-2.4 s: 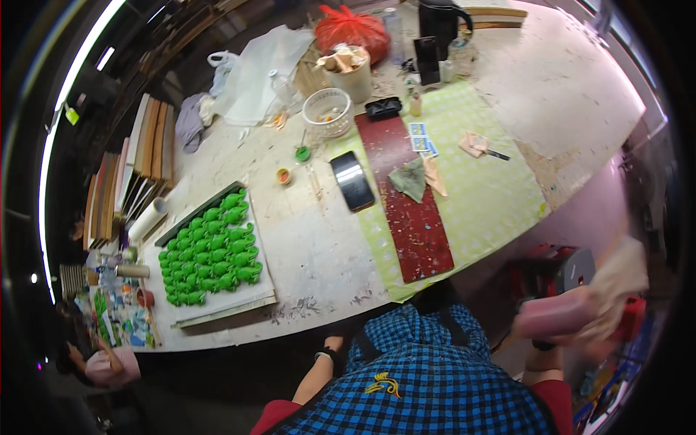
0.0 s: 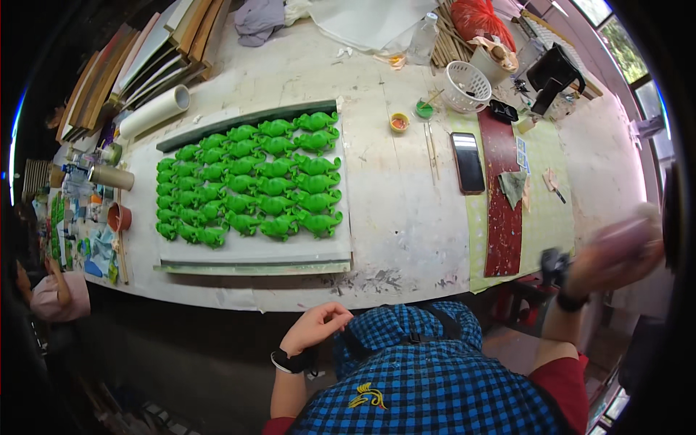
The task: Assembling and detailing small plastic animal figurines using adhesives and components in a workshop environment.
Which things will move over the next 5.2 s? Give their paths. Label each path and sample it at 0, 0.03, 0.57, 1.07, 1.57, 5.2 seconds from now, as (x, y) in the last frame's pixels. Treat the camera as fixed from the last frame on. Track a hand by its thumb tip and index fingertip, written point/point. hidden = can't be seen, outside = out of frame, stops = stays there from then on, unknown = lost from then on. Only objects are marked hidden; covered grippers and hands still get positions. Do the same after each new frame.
mauve paint squeeze bottle: (620, 241) (554, 265) (422, 245) (440, 259) (453, 264) (610, 290)
cream wiping rag: (644, 221) (615, 199) (420, 208) (443, 210) (451, 217) (636, 266)
left hand: (349, 318)/(350, 319) (350, 316)/(351, 316) (424, 268)/(414, 233) (446, 280)/(433, 242) (459, 288)/(446, 250) (411, 282)/(413, 260)
right hand: (629, 249)/(646, 229) (625, 250)/(643, 226) (418, 271)/(441, 217) (478, 197)/(454, 187) (490, 206)/(466, 197) (635, 280)/(644, 279)

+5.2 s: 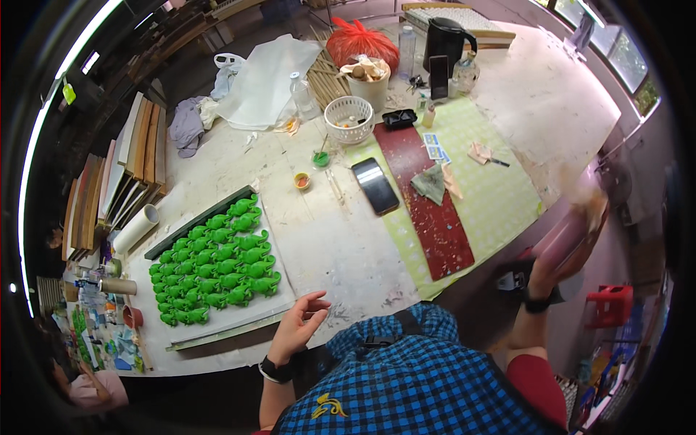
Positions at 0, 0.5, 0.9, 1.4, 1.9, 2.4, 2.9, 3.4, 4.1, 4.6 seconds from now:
mauve paint squeeze bottle: (563, 239) (384, 288) (365, 293) (356, 292) (290, 314) (269, 307) (265, 287) (264, 277) (260, 282) (266, 323)
cream wiping rag: (584, 194) (388, 247) (365, 263) (358, 255) (327, 265) stops
pair of thin wooden sticks: (335, 187) (335, 187) (335, 187) (335, 187) (335, 187) (335, 179) (317, 162) (307, 163) (316, 166) (348, 230)
left hand: (324, 312)/(325, 294) (363, 295)/(367, 268) (377, 307)/(372, 277) (369, 312)/(359, 277) (312, 324)/(290, 297) (289, 312)/(268, 291) (282, 292)/(266, 273) (278, 282)/(264, 264) (275, 287)/(260, 270) (286, 329)/(263, 307)
right hand: (595, 208)/(610, 198) (384, 305)/(407, 243) (375, 282)/(371, 240) (378, 243)/(357, 245) (337, 212)/(341, 201) (350, 191)/(355, 190) (316, 157)/(318, 168) (307, 162)/(311, 171) (324, 157)/(324, 173) (341, 226)/(341, 233)

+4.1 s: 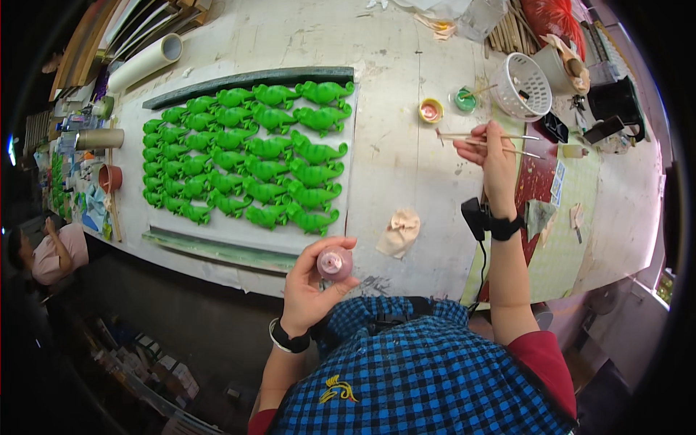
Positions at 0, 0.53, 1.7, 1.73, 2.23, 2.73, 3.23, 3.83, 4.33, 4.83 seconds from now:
mauve paint squeeze bottle: (335, 263) (329, 328) (328, 350) (328, 351) (336, 350) (335, 354) (340, 351) (356, 354) (387, 348) (386, 352)
pair of thin wooden sticks: (492, 142) (469, 233) (435, 203) stops
needle nozzle tip: (440, 136) hidden hidden hidden hidden hidden (407, 230) (402, 241) (424, 379) (417, 379)
left hand: (360, 284)/(339, 239) (353, 342)/(333, 308) (352, 358)/(330, 334) (352, 358)/(329, 333) (359, 359)/(338, 333) (360, 363)/(336, 339) (362, 360)/(341, 335) (376, 361)/(360, 342) (398, 356)/(392, 337) (395, 356)/(391, 342)
right hand: (492, 125)/(474, 137) (452, 213)/(443, 216) (396, 241)/(399, 237) (396, 239)/(399, 235) (417, 221)/(420, 205) (394, 236)/(398, 233) (415, 236)/(416, 232) (408, 250)/(409, 237) (422, 380)/(436, 362) (422, 372)/(426, 367)

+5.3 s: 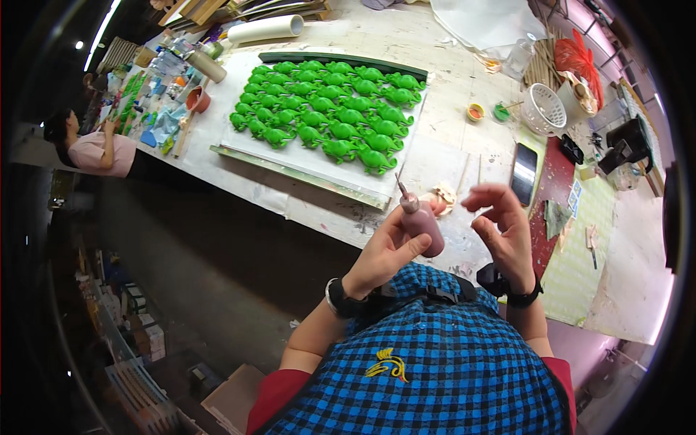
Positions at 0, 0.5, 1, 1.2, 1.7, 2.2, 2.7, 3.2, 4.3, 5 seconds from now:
mauve paint squeeze bottle: (422, 228) (451, 229) (456, 242) (452, 243) (466, 237) (555, 300) (577, 301) (592, 301) stops
cream wiping rag: (444, 198) (444, 198) (444, 198) (444, 198) (444, 198) (444, 198) (458, 203) (598, 272) (598, 271) (516, 232)
needle nozzle tip: (401, 187) (417, 200) (426, 216) (422, 217) (430, 202) (575, 276) (586, 271) (597, 274) (599, 278) (603, 277)
left hand: (430, 241)/(433, 204) (416, 216)/(416, 187) (426, 224)/(427, 211) (423, 224)/(426, 207) (406, 203)/(409, 177) (414, 212)/(414, 198) (461, 215)/(452, 212) (595, 275)/(593, 270) (593, 280)/(594, 270) (502, 247)/(488, 224)
right hand: (470, 221)/(474, 189) (444, 249)/(449, 212) (437, 253)/(471, 219) (432, 256)/(465, 219) (441, 253)/(475, 212) (563, 311)/(564, 290) (582, 309)/(579, 290) (583, 307)/(600, 289) (593, 314)/(594, 293) (604, 310)/(598, 292)

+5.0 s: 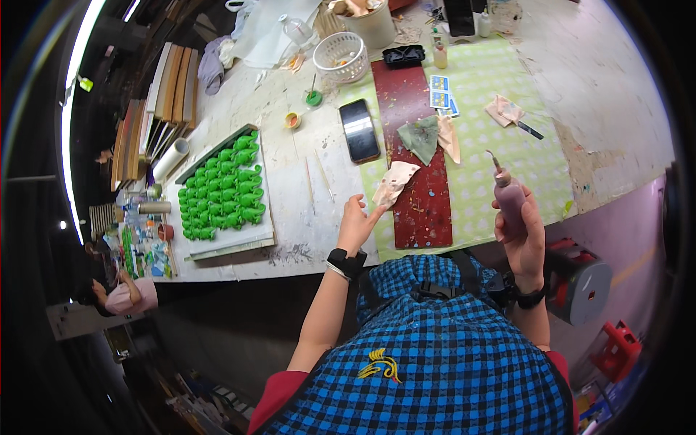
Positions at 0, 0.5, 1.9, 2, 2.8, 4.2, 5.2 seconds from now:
mauve paint squeeze bottle: (510, 201) (498, 204) (364, 203) (355, 197) (277, 157) (193, 266) (178, 252)
needle nozzle tip: (494, 160) (478, 168) (333, 183) (331, 183) (262, 155) (193, 249) (179, 242)
green plastic chameleon figurine: (189, 234) (189, 234) (189, 234) (189, 234) (189, 234) (200, 235) (159, 268)
left hand: (382, 209)/(360, 198) (384, 198)/(374, 188) (259, 220)/(266, 218) (254, 221)/(261, 219) (182, 303)/(182, 290) (199, 227)/(192, 224) (153, 267)/(162, 260)
right hand: (529, 202)/(509, 182) (517, 200)/(494, 187) (361, 197)/(361, 182) (349, 189)/(350, 175) (280, 149)/(277, 155) (188, 268)/(192, 252) (172, 257)/(177, 232)

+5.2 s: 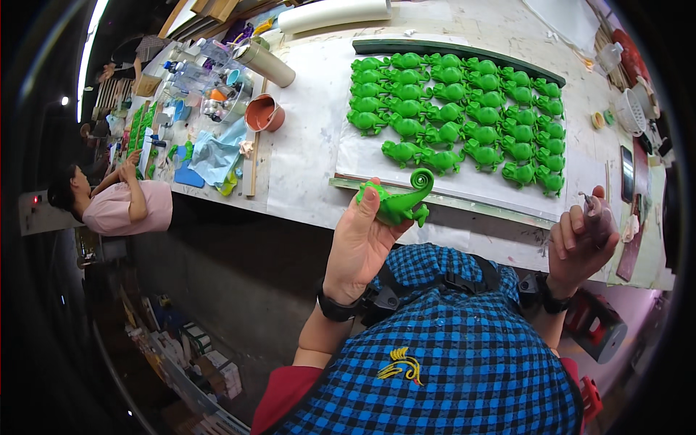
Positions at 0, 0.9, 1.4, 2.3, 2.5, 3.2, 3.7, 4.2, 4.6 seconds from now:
mauve paint squeeze bottle: (597, 221) (603, 284) (595, 286) (589, 275) (583, 262) (572, 279) (579, 262) (577, 267) (576, 297)
needle nozzle tip: (586, 198) (570, 263) (551, 269) (545, 259) (538, 248) (520, 265) (532, 236) (529, 242) (535, 265)
green plastic chameleon figurine: (396, 203) (482, 232) (477, 242) (473, 240) (476, 249) (475, 250) (478, 230) (471, 234) (467, 236)
left hand: (358, 189)/(385, 179) (468, 220)/(470, 183) (484, 268)/(481, 199) (482, 272)/(480, 221) (473, 263)/(484, 226) (462, 263)/(473, 230) (471, 250)/(467, 210) (472, 258)/(467, 211) (473, 261)/(471, 218)
right hand: (619, 238)/(592, 178) (607, 316)/(590, 240) (592, 322)/(569, 248) (595, 299)/(565, 238) (591, 274)/(552, 233) (557, 301)/(542, 244) (577, 274)/(552, 219) (574, 286)/(552, 227) (575, 314)/(564, 253)

